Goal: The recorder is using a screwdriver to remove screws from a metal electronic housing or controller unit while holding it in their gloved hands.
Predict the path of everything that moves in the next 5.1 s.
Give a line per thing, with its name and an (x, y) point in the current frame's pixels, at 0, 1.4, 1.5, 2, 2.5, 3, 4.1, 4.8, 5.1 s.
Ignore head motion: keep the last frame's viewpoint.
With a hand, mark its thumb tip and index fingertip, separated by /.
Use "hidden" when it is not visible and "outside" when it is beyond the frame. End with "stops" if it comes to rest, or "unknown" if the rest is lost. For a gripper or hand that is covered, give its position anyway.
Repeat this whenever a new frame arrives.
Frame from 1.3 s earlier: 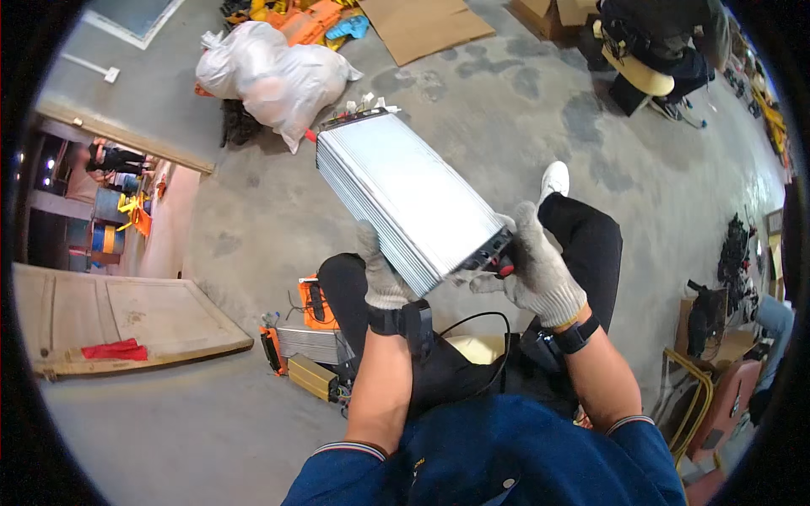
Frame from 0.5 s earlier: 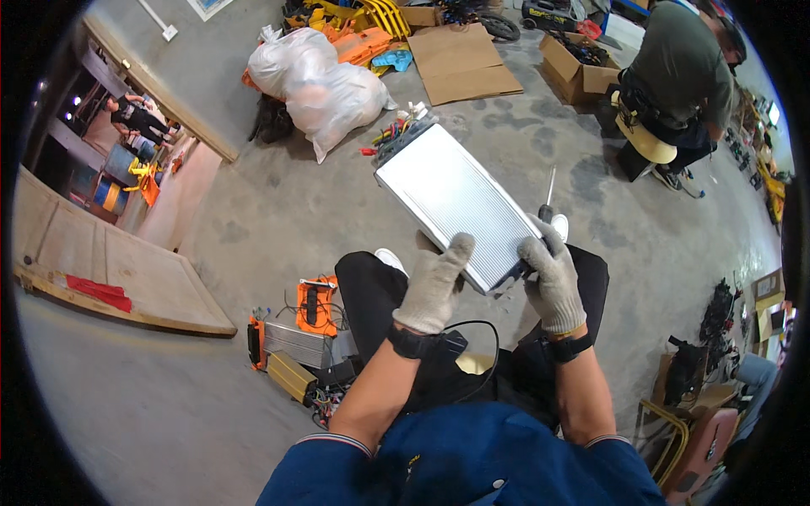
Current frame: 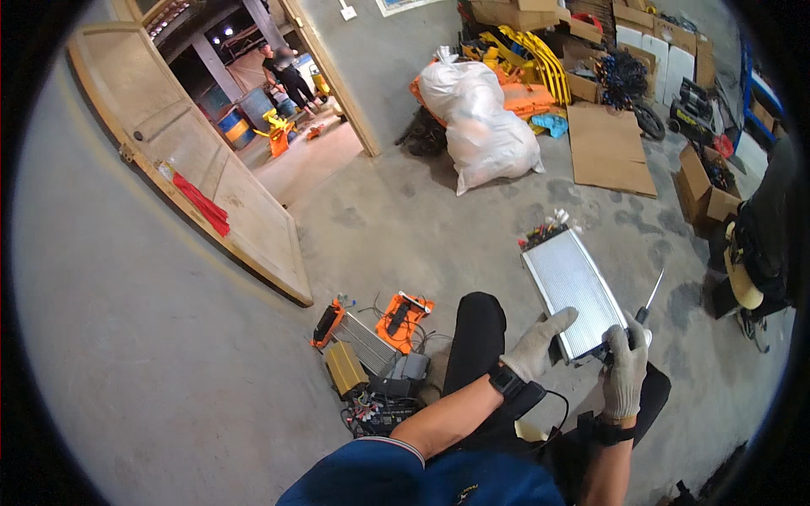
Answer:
silver ribbed metal controller box: (573, 293) (573, 294) (572, 295) (570, 298) (543, 258) (534, 259) stops
screwdriver with black and red handle: (643, 312) (640, 313) (641, 313) (643, 309) (645, 326) (604, 352) (576, 347) (572, 347) (570, 348)
left hand: (570, 310)/(579, 305) (566, 301)/(580, 303) (566, 301)/(579, 303) (561, 299)/(572, 303) (536, 250)/(552, 244) (527, 248)/(536, 248) (527, 255)/(538, 260) stops
right hand: (619, 328)/(621, 313) (616, 322)/(617, 314) (615, 322)/(618, 314) (628, 314)/(616, 310) (636, 359)/(649, 331) (613, 376)/(616, 361) (583, 366)/(591, 355) (594, 356)/(583, 359) (595, 355)/(580, 366)

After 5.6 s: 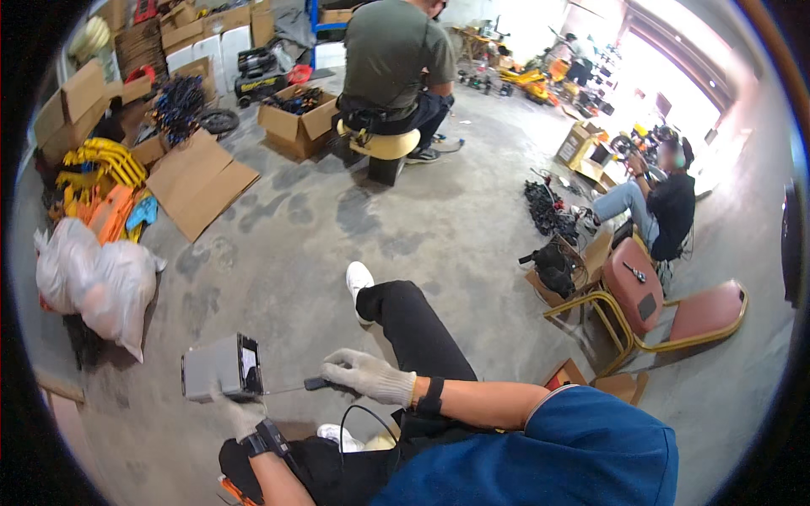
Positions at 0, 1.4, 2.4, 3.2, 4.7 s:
screwdriver with black and red handle: (311, 383) (315, 371) (318, 371) (325, 374) (291, 367)
left hand: (210, 376)/(219, 368) (216, 373)/(228, 368) (216, 374)/(224, 367) (220, 370)/(229, 362) (224, 368)/(239, 361)
right hand: (325, 365)/(329, 372) (336, 361)/(335, 352) (341, 353)/(335, 348) (353, 369)/(344, 359) (279, 379)/(285, 390)

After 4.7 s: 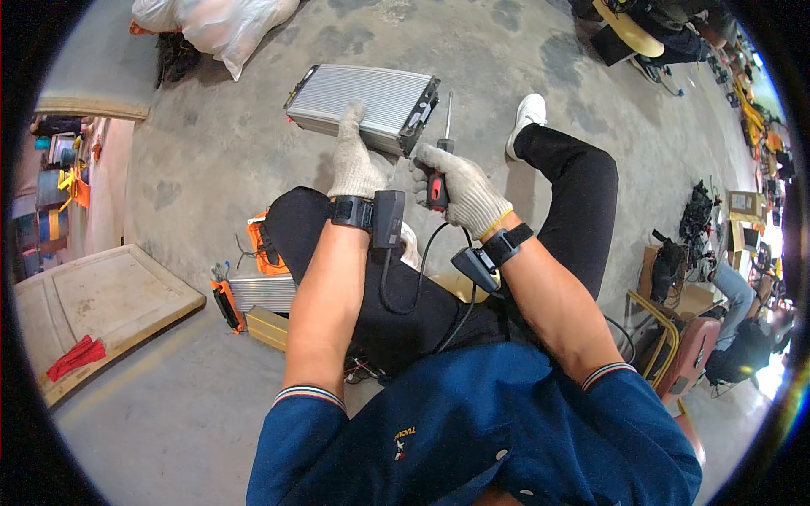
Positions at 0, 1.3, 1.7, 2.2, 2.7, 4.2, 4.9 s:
screwdriver with black and red handle: (444, 147) (482, 180) (508, 184) (564, 142) (596, 150) (517, 152) (490, 168)
left hand: (358, 104)/(375, 107) (355, 102)/(360, 106) (355, 106)/(362, 109) (354, 98)/(362, 101) (348, 97)/(361, 94) (357, 102)/(375, 95) (342, 103)/(358, 97)
right hand: (422, 151)/(416, 166) (464, 184)/(466, 194) (486, 188)/(488, 197) (551, 145)/(549, 152) (597, 169)/(583, 168) (542, 174)/(529, 163) (526, 178)/(514, 165)

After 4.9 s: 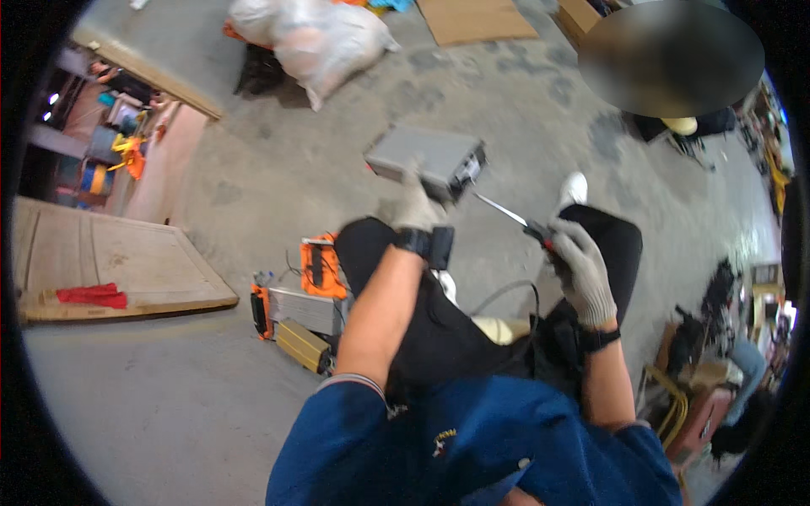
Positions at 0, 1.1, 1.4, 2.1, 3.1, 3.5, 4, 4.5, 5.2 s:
left hand: (421, 153)/(433, 152) (432, 153)/(437, 156) stops

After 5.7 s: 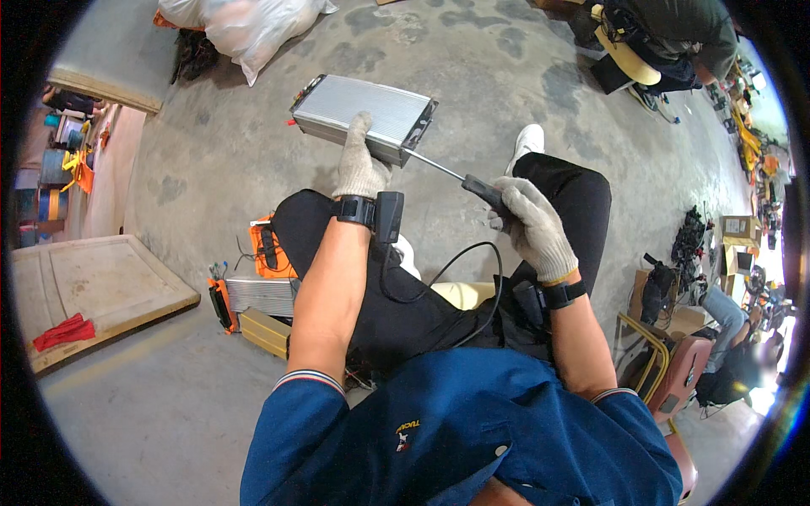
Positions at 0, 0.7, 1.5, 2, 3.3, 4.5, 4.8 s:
screwdriver with black and red handle: (470, 183) (472, 149) (444, 150) (499, 202) (501, 181) (478, 188) (477, 184)
right hand: (510, 189)/(495, 186) (447, 175)/(449, 164) (417, 163)/(420, 168) (481, 207)/(483, 216) (530, 194)/(523, 183) (518, 189)/(504, 210) (502, 196)/(501, 193)

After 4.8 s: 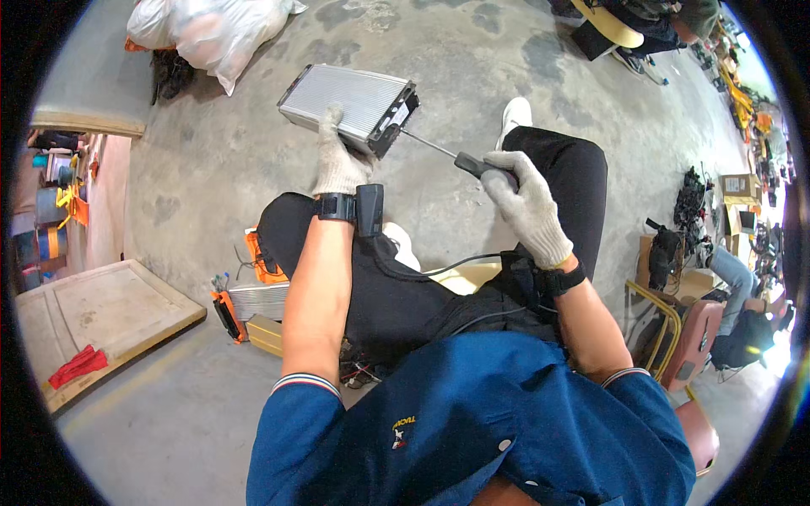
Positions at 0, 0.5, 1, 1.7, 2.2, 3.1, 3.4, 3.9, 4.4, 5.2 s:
silver ribbed metal controller box: (348, 108) (349, 105) (349, 104) (332, 106) (358, 105) (361, 110) (357, 104) (346, 107) (338, 90) (343, 107)
screwdriver with black and red handle: (462, 159) (467, 150) (468, 150) (461, 150) (476, 150) (475, 155) (472, 151) (470, 154) (462, 130) (465, 149)
left hand: (338, 103)/(351, 101) (343, 101)/(354, 101) (340, 100)/(352, 101) (327, 101)/(351, 96) (352, 106)/(365, 107) (354, 111)/(365, 109) (350, 104)/(359, 104) (356, 102)/(356, 110) (332, 99)/(345, 96) (337, 103)/(349, 102)
right hand: (489, 169)/(489, 166) (498, 157)/(496, 152) (508, 152)/(497, 151) (497, 153)/(488, 142) (514, 146)/(499, 149) (511, 152)/(500, 154) (510, 145)/(496, 158) (504, 148)/(492, 158) (505, 134)/(492, 143) (502, 148)/(491, 148)

